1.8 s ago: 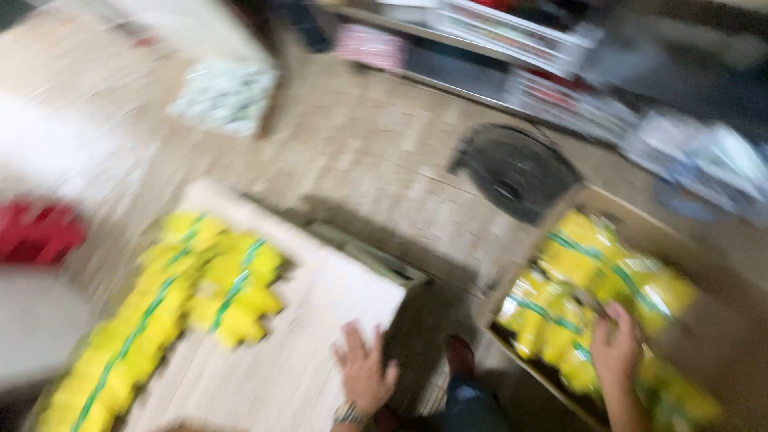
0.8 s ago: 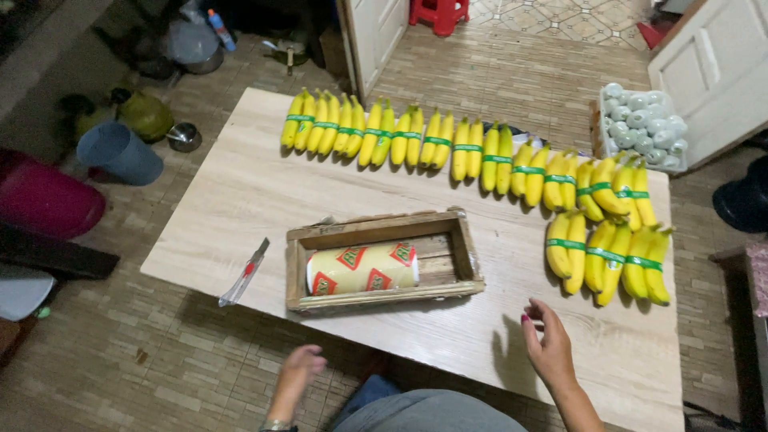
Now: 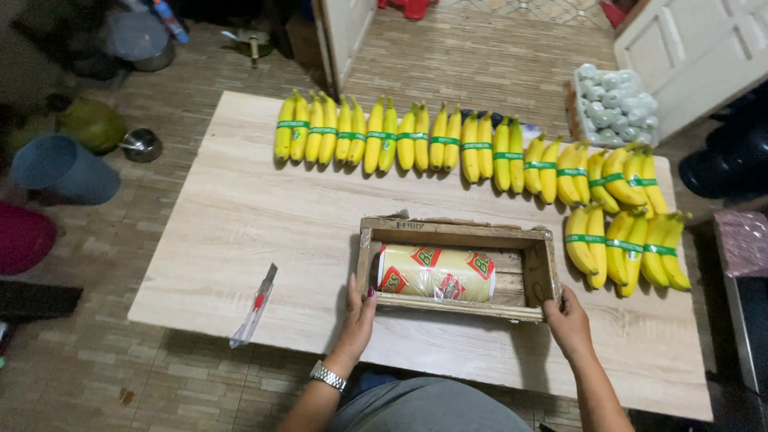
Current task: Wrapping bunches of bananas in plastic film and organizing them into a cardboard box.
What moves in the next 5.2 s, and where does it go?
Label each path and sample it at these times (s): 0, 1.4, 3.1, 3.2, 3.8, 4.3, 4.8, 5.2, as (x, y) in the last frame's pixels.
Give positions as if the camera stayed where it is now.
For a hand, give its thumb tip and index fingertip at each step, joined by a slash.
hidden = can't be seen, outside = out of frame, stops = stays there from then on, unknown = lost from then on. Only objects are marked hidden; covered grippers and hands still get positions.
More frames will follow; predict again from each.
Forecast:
banana bunch with green band: (586, 242) (586, 242) (581, 239) (578, 237) (586, 240) (506, 328) (497, 343) (480, 362)
left hand: (372, 292)/(351, 273) (450, 277)/(446, 244) unknown
right hand: (550, 304)/(549, 285) (479, 256)/(479, 256) (576, 247)/(599, 245) (570, 245)/(602, 243) (578, 255)/(599, 251) (542, 362)/(519, 295) (518, 377)/(488, 328) (513, 391)/(488, 334)

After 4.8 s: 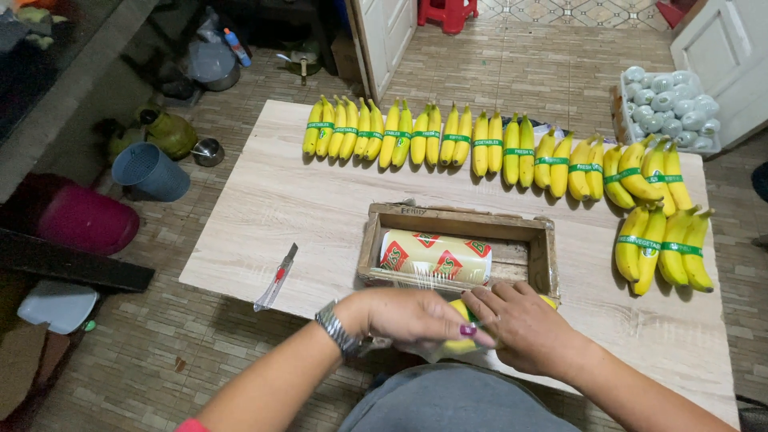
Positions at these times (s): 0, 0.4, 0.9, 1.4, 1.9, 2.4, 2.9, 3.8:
banana bunch with green band: (486, 322) (466, 335) (464, 339) (478, 323) (479, 330) (464, 347) (467, 346) (456, 310)
left hand: (466, 337)/(489, 346) (452, 284)/(466, 295) (443, 307)/(442, 301) (388, 284)/(389, 264) (385, 317)/(392, 314) (427, 313)/(428, 314) (447, 337)/(448, 337) (432, 325)/(449, 303)
right hand: (496, 348)/(466, 297) (487, 358)/(462, 299) (483, 358)/(452, 299) (487, 353)/(468, 290) (495, 358)/(466, 297) (486, 366)/(447, 314) (490, 366)/(464, 313) (474, 325)/(456, 290)

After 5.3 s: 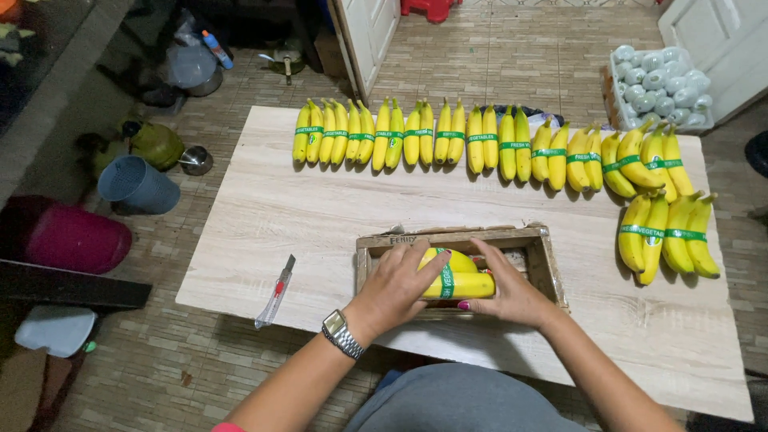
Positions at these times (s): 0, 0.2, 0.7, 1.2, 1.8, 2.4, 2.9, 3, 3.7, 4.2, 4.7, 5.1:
wooden film dispenser box: (461, 272) (461, 272) (456, 256) (454, 263) (454, 263) (453, 260) (453, 262) (453, 262) (453, 270) (453, 270) (446, 263) (446, 265)
banana bunch with green band: (446, 275) (438, 265) (421, 323) (407, 322) (405, 310) (413, 308) (416, 341) (416, 340) (419, 337) (419, 336) (425, 352) (426, 349)
left hand: (423, 299)/(447, 254) (423, 289)/(430, 243) (418, 349)/(411, 317) (413, 319)/(401, 324) (415, 311)/(420, 289) (415, 333)/(428, 303) (418, 365)/(428, 331) (416, 365)/(428, 331) (436, 350)/(435, 321) (427, 333)/(440, 313) (432, 359)/(436, 324) (438, 363)/(435, 323)
right hand: (462, 313)/(469, 242) (469, 329)/(494, 268) (475, 303)/(488, 258) (434, 342)/(415, 297) (435, 335)/(423, 304) (478, 308)/(497, 258) (479, 308)/(498, 262) (481, 308)/(501, 265) (453, 345)/(440, 332) (488, 335)/(504, 300) (485, 299)/(497, 266) (455, 357)/(442, 333)

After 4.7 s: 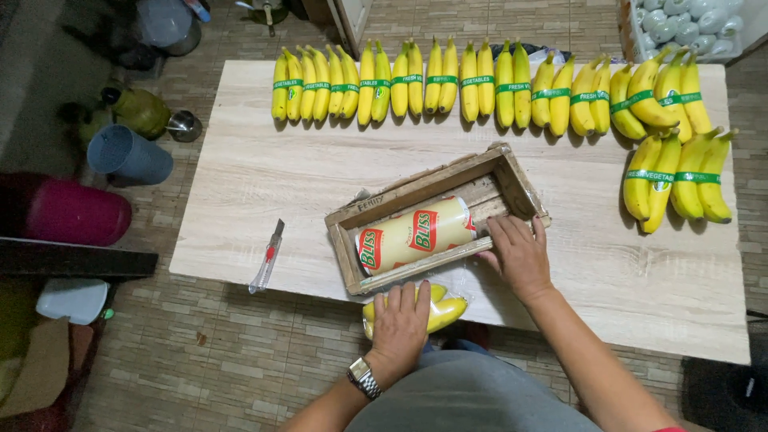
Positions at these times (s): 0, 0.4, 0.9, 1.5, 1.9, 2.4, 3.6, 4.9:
utility knife with red slider: (268, 256) (268, 256) (268, 256) (302, 227) (439, 260) (439, 262) (322, 313) (293, 234)
banana bunch with green band: (415, 310) (417, 307) (415, 305) (413, 310) (420, 315) (421, 314) (415, 318) (449, 326)
left hand: (423, 316)/(425, 282) (429, 319)/(425, 281) (337, 272)/(326, 253) (306, 246)/(313, 226) (427, 286)/(459, 256) (431, 287)/(459, 257) (310, 329)/(348, 301) (300, 245)/(283, 229)
right hand: (478, 254)/(490, 220) (447, 313)/(435, 290) (435, 294)/(424, 287) (432, 299)/(425, 292) (431, 299)/(427, 292) (432, 299)/(429, 294) (431, 308)/(428, 301) (469, 322)/(466, 306)

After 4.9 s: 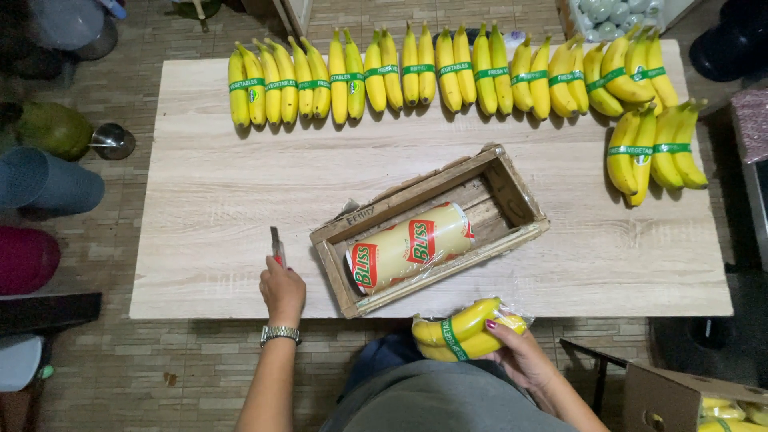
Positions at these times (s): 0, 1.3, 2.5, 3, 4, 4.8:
banana bunch with green band: (464, 332) (495, 335) (484, 312) (493, 323) (458, 316) (459, 326)
left hand: (289, 269)/(265, 254) (484, 301)/(493, 301) (481, 299)/(507, 254) (510, 345)/(530, 275) (458, 302)/(479, 271) (474, 319)/(458, 292)
right hand: (486, 325)/(477, 308) (514, 311)/(507, 302) (537, 237)/(528, 235) (509, 239)/(503, 241) (492, 247)/(471, 235) (577, 259)/(484, 224)

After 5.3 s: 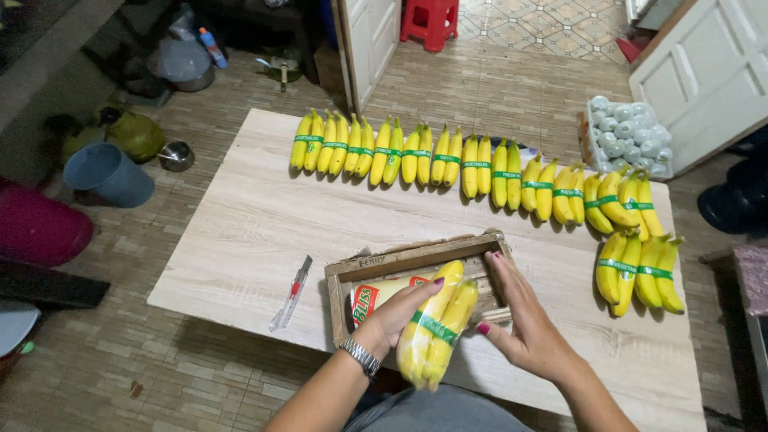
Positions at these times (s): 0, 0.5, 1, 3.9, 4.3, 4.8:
banana bunch with green band: (436, 326) (491, 403) outside outside outside hidden
left hand: (444, 284)/(459, 298) (508, 348)/(522, 377) (555, 398)/outside (574, 426)/(617, 388) (572, 428)/(607, 387) (580, 359)/(570, 330)
right hand: (480, 326)/(492, 257) outside/(501, 340) outside outside outside outside

